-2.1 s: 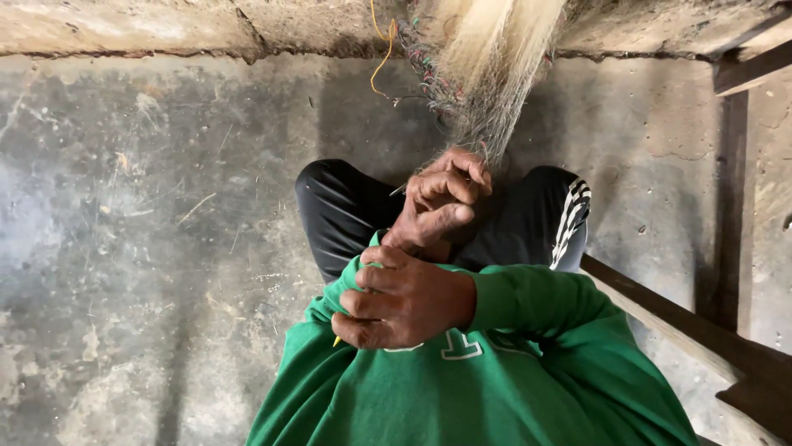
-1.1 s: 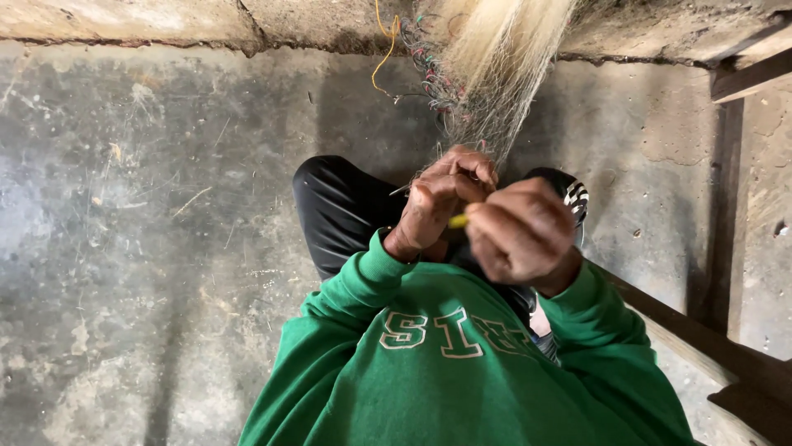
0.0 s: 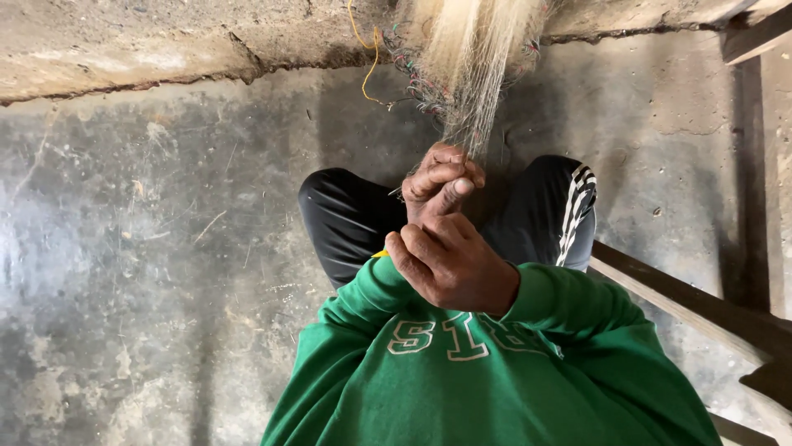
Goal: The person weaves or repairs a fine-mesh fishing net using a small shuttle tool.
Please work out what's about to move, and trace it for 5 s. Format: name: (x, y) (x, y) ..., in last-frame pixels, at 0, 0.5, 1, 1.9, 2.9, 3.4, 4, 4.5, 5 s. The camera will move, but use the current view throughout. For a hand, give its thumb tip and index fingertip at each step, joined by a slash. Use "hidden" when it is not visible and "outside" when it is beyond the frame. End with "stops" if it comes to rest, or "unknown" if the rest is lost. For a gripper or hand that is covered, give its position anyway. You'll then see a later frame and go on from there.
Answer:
yellow netting shuttle: (382, 254) (388, 284) (358, 379) (355, 378) (422, 371) (495, 200) (478, 172) (471, 159) (473, 151)
pale fine-mesh fishing net: (468, 59) (472, 59) (480, 58) (491, 65) (498, 59) (470, 61) (461, 63) stops
left hand: (475, 187)/(472, 177) (478, 186)/(477, 187) (473, 188)/(474, 193) (488, 199)/(490, 199) (462, 177)/(482, 193) (447, 169)/(463, 193) (448, 171)/(472, 195) (456, 165)/(474, 188) (452, 163)/(471, 189)
right hand: (394, 246)/(396, 235) (405, 280)/(387, 265) (362, 376)/(355, 375) (366, 379)/(363, 397) (428, 367)/(432, 402) (518, 189)/(508, 198) (476, 172)/(482, 167) (467, 151)/(480, 163) (462, 153)/(465, 150)

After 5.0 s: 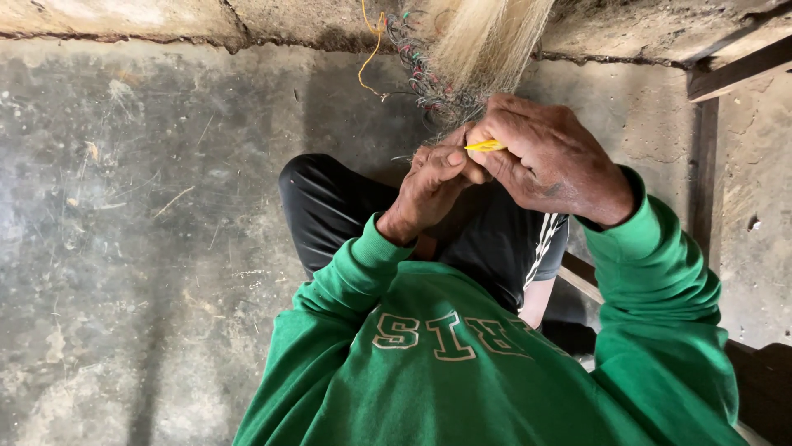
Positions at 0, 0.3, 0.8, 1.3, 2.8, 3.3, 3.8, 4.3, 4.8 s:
yellow netting shuttle: (489, 146) (506, 148) (507, 175) (503, 173) (542, 220) (509, 225) (505, 222) (514, 219) (519, 176)
left hand: (463, 157)/(476, 186) (459, 162)/(472, 184) (466, 164)/(484, 188) (467, 169)/(489, 191) (447, 156)/(467, 177) (442, 171)/(455, 188) (462, 173)/(466, 181) (483, 163)/(463, 153) (487, 171)/(465, 148)
right hand: (479, 147)/(480, 145) (493, 170)/(476, 128) (529, 175)/(525, 176) (522, 168)/(517, 175) (508, 181)/(529, 157) (495, 168)/(497, 171) (502, 158)/(498, 168) (496, 165)/(498, 166) (534, 166)/(538, 156)

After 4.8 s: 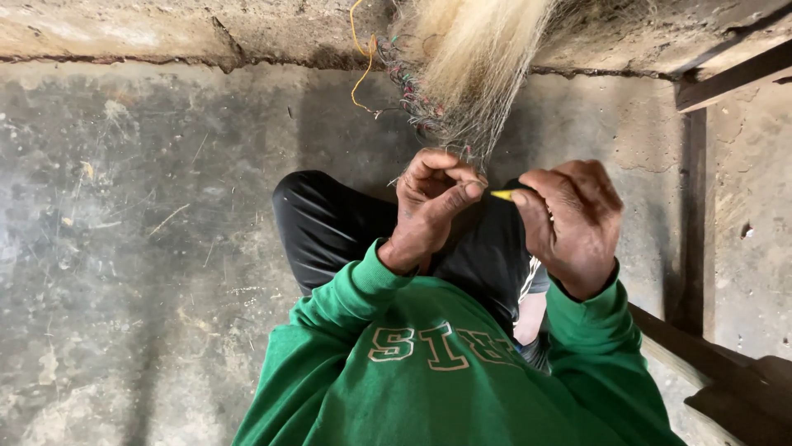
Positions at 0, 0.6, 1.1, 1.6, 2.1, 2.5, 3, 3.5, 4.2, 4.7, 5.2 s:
yellow netting shuttle: (506, 196) (483, 180) (466, 181) (467, 192) (556, 198) (617, 201) (683, 261) (578, 356) (488, 351) (458, 326) (424, 323)
left hand: (477, 189)/(454, 166) (482, 198)/(462, 158) (477, 193)/(463, 153) (473, 188)/(462, 153) (475, 186)/(459, 148) (469, 192)/(450, 147) (473, 198)/(456, 147) (483, 211)/(467, 154) (480, 223)/(470, 161) (442, 201)/(436, 168) (395, 203)/(391, 160)
right hand: (520, 187)/(524, 176) (490, 170)/(505, 171) (468, 195)/(470, 161) (467, 195)/(455, 186) (707, 256)/(711, 264) (595, 214)/(608, 192) (641, 264)/(626, 267) (557, 350)/(536, 343) (489, 337)/(478, 345) (467, 315)/(460, 320) (435, 316)/(433, 314)

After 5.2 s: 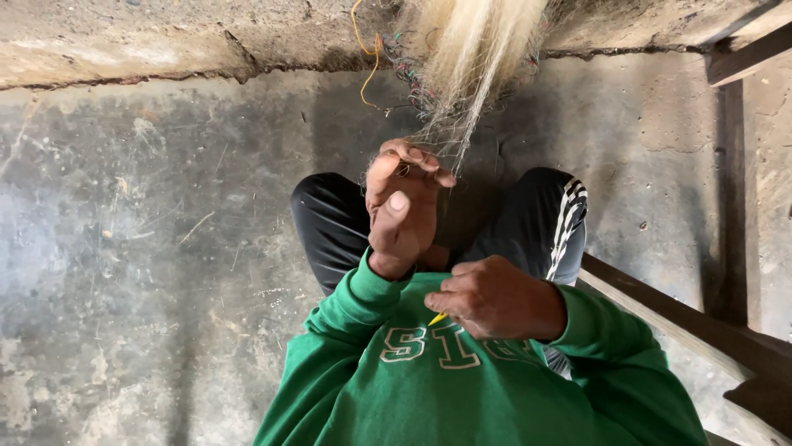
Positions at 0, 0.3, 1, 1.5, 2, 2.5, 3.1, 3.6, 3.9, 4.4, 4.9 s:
yellow netting shuttle: (438, 318) (431, 320) (435, 374) (473, 386) (485, 340) (464, 172) (450, 187) (311, 439) outside (458, 188) (448, 210)
left hand: (401, 200)/(393, 157) (387, 198)/(391, 154) (437, 212)/(403, 163) (453, 209)/(400, 145) (449, 211)/(433, 187) (447, 217)/(395, 153) (455, 207)/(436, 174) (468, 203)/(435, 131) (403, 184)/(413, 130) (418, 193)/(435, 175) (430, 187)/(443, 157)
right hand: (450, 311)/(447, 309) (440, 312)/(430, 309) (422, 357)/(400, 350) (454, 421)/(410, 364) (500, 371)/(454, 300) (470, 164)/(485, 176) (456, 194)/(450, 177) (334, 426)/(306, 425) (429, 442)/(381, 430) (470, 185)/(461, 182) (452, 203)/(449, 199)

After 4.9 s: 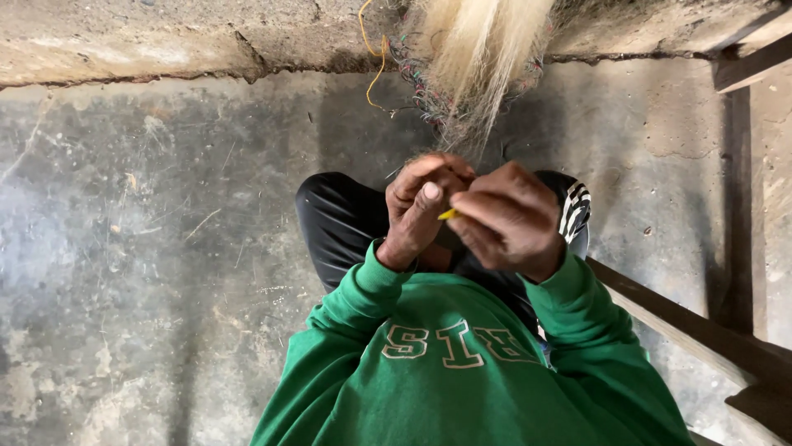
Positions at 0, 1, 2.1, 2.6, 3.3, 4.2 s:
yellow netting shuttle: (449, 213) (399, 252) (376, 382) (388, 364) (467, 322) (499, 175)
pale fine-mesh fishing net: (479, 66) (488, 72) (490, 75) (495, 77) (497, 68) (487, 70)
left hand: (432, 191)/(445, 161) (473, 185)/(453, 149) (473, 189)/(460, 144) (470, 192)/(456, 153) (454, 167)/(454, 154) (465, 174)/(462, 153)
right hand: (453, 207)/(450, 203) (423, 255)/(408, 242) (385, 387)/(374, 391) (397, 367)/(390, 381) (500, 328)/(448, 331) (515, 177)/(508, 171)

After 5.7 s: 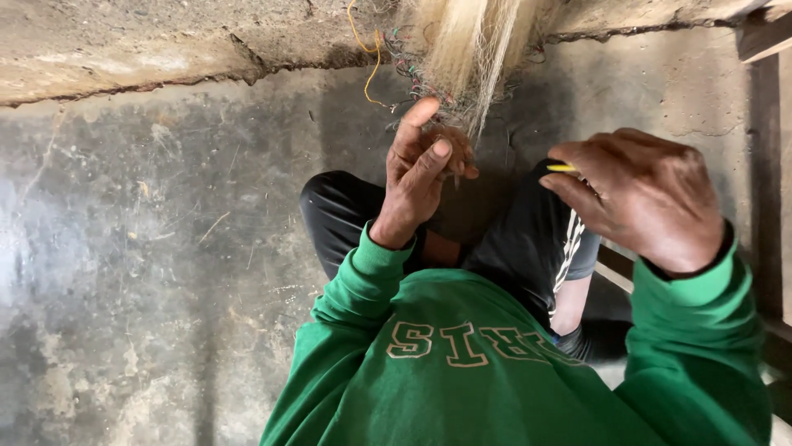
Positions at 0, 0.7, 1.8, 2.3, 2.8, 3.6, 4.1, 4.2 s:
yellow netting shuttle: (563, 168) (629, 227) (484, 276) (442, 258) (451, 250) (465, 266) (484, 293) (490, 308)
pale fine-mesh fishing net: (470, 59) (467, 65) (466, 71) (439, 89) (440, 85) (437, 105) (446, 96) (444, 95)
metal ring with red joint: hidden hidden hidden (337, 229) (312, 198) (308, 217) (315, 222) (312, 226)
left hand: (441, 148)/(436, 101) (434, 148)/(428, 97) (361, 202)/(376, 189) (342, 235)/(353, 221) (346, 207)/(354, 196) (350, 216)/(343, 215) (357, 210)/(353, 210) (353, 212)/(350, 214)
right hand: (548, 177)/(564, 153) (603, 204)/(570, 202) (453, 283)/(431, 269) (410, 244)/(404, 218) (410, 234)/(409, 226) (420, 246)/(418, 238) (440, 260)/(433, 248) (446, 275)/(440, 264)

